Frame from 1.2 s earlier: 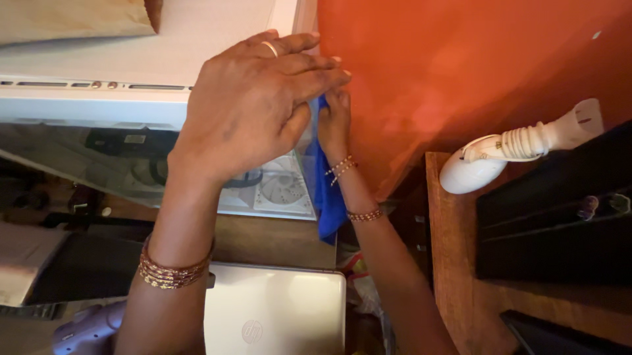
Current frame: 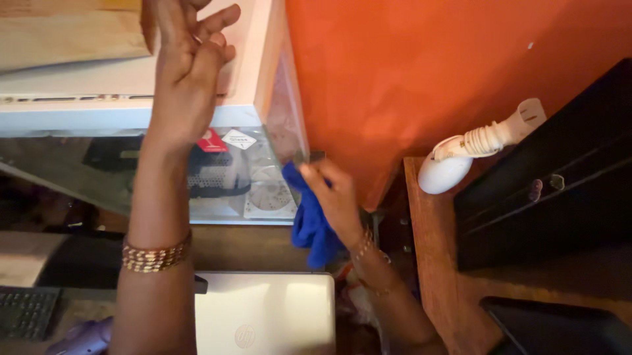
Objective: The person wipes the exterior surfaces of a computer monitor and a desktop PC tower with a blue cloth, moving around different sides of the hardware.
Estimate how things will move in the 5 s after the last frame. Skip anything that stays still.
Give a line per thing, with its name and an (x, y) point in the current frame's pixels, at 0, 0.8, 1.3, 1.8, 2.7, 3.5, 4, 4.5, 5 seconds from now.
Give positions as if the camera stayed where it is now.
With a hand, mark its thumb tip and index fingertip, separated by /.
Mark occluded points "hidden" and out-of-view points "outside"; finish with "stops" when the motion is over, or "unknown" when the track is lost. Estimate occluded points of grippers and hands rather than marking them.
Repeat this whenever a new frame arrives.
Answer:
blue cloth: (312, 219) (342, 159) (311, 130) (324, 131) (313, 144) (313, 123) (311, 122) (311, 114) (339, 165)
left hand: (219, 45)/outside (284, 102)/outside (259, 94)/(267, 12) (278, 103)/(280, 66) (256, 92)/(261, 88) (264, 87)/(255, 73) (257, 80)/(259, 60) (260, 87)/(262, 77) (237, 77)/(257, 45)
right hand: (307, 174)/(301, 176) (289, 99)/(271, 49) (301, 52)/(290, 9) (282, 40)/outside (305, 68)/(298, 26) (278, 32)/outside (272, 15)/outside (269, 5)/outside (391, 90)/(383, 77)

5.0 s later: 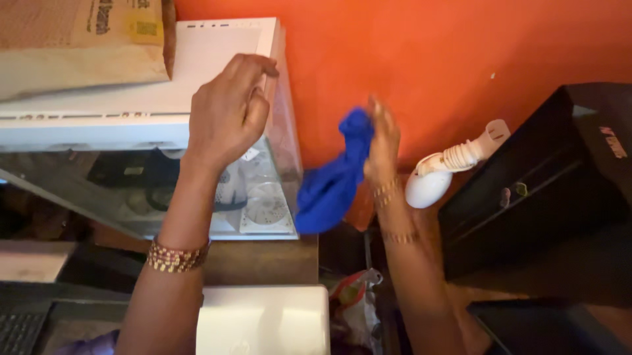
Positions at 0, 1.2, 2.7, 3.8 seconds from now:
blue cloth: (334, 177) (272, 268) (279, 222) (270, 274)
left hand: (254, 94)/(271, 69) (254, 282)/(245, 269) outside outside/(146, 348)
right hand: (378, 108)/(371, 98) (284, 237)/(310, 215) (230, 246)/(221, 241) (326, 302)/(335, 289)

